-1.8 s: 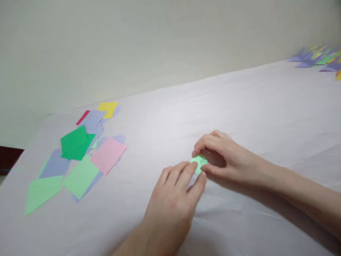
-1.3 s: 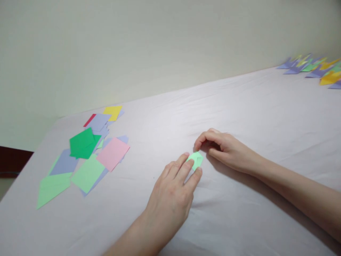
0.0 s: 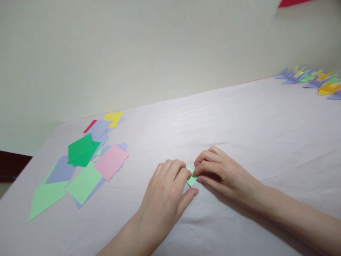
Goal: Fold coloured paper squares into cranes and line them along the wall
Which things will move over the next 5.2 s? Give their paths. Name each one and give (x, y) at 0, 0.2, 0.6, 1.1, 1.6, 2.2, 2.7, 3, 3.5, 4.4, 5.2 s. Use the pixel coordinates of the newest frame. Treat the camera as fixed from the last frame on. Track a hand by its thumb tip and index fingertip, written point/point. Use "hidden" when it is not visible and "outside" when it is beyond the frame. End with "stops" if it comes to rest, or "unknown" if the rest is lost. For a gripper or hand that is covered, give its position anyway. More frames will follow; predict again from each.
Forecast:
light green folded paper: (191, 177) (192, 175) (190, 174) (189, 173) (190, 173) (188, 175) (187, 175) (188, 175) (188, 174) (190, 177) (190, 164)
left hand: (194, 188)/(193, 182) (191, 181)/(191, 185) (186, 174)/(188, 181) (185, 173)/(187, 180) (184, 174)/(188, 178) (186, 176)/(192, 172) (185, 176)/(192, 173) (182, 176)/(191, 174) (183, 178)/(192, 173) (179, 187)/(190, 175) (195, 166)/(193, 168)
right hand: (198, 175)/(195, 180) (198, 177)/(195, 179) (196, 172)/(198, 177) (198, 170)/(199, 176) (199, 170)/(196, 172) (199, 172)/(194, 173) (198, 172)/(194, 173) (200, 170)/(194, 174) (197, 172)/(192, 173) (201, 173)/(193, 178) (197, 164)/(198, 171)

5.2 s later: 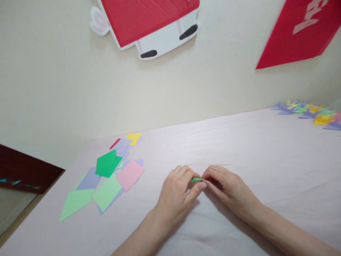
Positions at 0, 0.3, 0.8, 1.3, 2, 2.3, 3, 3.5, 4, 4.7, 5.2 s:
light green folded paper: (198, 180) (199, 183) (201, 172) (197, 171) (195, 171) (198, 170) (197, 173) (197, 180) stops
left hand: (202, 181)/(200, 184) (199, 177)/(197, 186) (201, 171)/(196, 179) (195, 167)/(194, 175) (196, 175)/(203, 170) (196, 172)/(197, 173) (191, 171)/(193, 164) (186, 178)/(201, 176) (196, 179)/(200, 180) (195, 171)/(196, 174) (194, 168)/(195, 173)
right hand: (203, 181)/(205, 188) (203, 181)/(208, 190) (206, 173)/(209, 181) (200, 165)/(200, 170) (201, 169)/(199, 173) (202, 167)/(201, 171) (202, 169)/(204, 174) (203, 177)/(200, 182) (203, 174)/(201, 178) (202, 169)/(202, 173) (197, 172)/(199, 171)

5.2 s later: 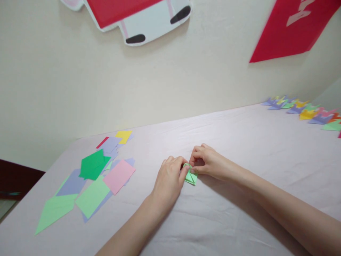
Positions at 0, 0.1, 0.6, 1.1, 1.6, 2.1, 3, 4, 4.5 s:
light green folded paper: (191, 176) (190, 176) (190, 176) (188, 163) (188, 163) (189, 162) (187, 161) stops
left hand: (187, 166)/(189, 171) (187, 165)/(190, 170) (189, 166)/(189, 171) (183, 153)/(182, 151) (194, 166)/(195, 155) (195, 159)/(194, 159) (190, 159)/(190, 162) (187, 156)/(187, 161) (188, 155)/(189, 161)
right hand: (191, 170)/(192, 169) (191, 170)/(191, 169) (190, 170)/(191, 169) (192, 157)/(196, 162) (193, 158)/(188, 160) (192, 158)/(190, 161) (191, 155)/(193, 161) (191, 155)/(191, 158) (192, 151)/(194, 159)

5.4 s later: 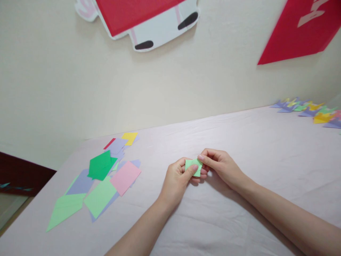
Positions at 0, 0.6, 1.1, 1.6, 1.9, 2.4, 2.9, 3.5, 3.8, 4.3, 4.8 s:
light green folded paper: (193, 167) (195, 165) (188, 160) (192, 173) (191, 170) (197, 173) (196, 174) (193, 175) (193, 174) (194, 174) (193, 163)
left hand: (202, 163)/(200, 167) (207, 169)/(205, 167) (185, 165)/(189, 168) (190, 183)/(195, 178) (187, 181)/(192, 181) (191, 174)/(197, 174) (195, 168)/(195, 174) (191, 165)/(193, 171) (194, 170)/(197, 170) (195, 164)/(195, 168) (197, 157)/(191, 149)
right hand: (197, 156)/(203, 166) (198, 154)/(203, 163) (199, 152)/(197, 148) (199, 178)/(192, 177) (194, 173)/(194, 177) (202, 167)/(200, 173) (199, 167)/(200, 171) (198, 168)/(196, 168) (196, 168)/(196, 168) (195, 168)/(196, 168) (196, 158)/(202, 163)

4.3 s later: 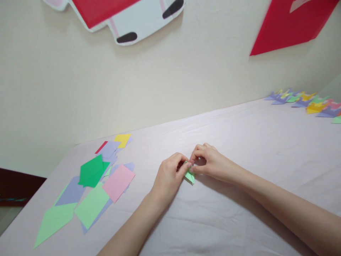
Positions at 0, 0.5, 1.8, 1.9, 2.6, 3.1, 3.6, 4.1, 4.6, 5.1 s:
light green folded paper: (190, 174) (188, 163) (194, 165) (193, 163) (188, 161) (191, 163) (190, 167) (188, 167) (189, 167) (190, 165)
left hand: (190, 164)/(191, 169) (191, 157)/(185, 149) (199, 161)/(205, 165) (196, 160)/(201, 164) (188, 157)/(192, 165) (190, 158)/(196, 168) (184, 165)/(182, 154) (203, 189)/(193, 167) (193, 196)/(178, 176) (205, 193)/(193, 168)
right hand: (190, 167)/(192, 167) (191, 158)/(197, 162) (193, 160)/(188, 160) (193, 159)/(191, 158) (193, 155)/(194, 160) (194, 150)/(201, 160) (191, 158)/(196, 164) (195, 158)/(195, 159) (195, 158)/(193, 154) (191, 160)/(192, 149)

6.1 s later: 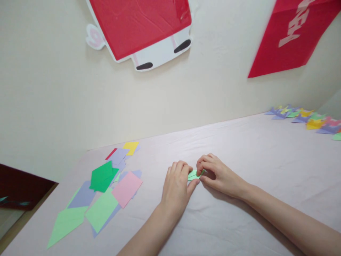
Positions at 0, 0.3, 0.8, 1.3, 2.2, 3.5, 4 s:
left hand: (196, 180)/(194, 174) (194, 176)/(194, 175) (199, 179)/(196, 178) (194, 173)/(192, 178) (196, 175)/(194, 181) (193, 170)/(195, 176) (194, 172)/(193, 178)
right hand: (203, 176)/(199, 178) (199, 174)/(198, 173) (198, 171)/(202, 176) (199, 169)/(202, 175) (199, 172)/(202, 178) (194, 168)/(194, 170) (195, 169)/(198, 172)

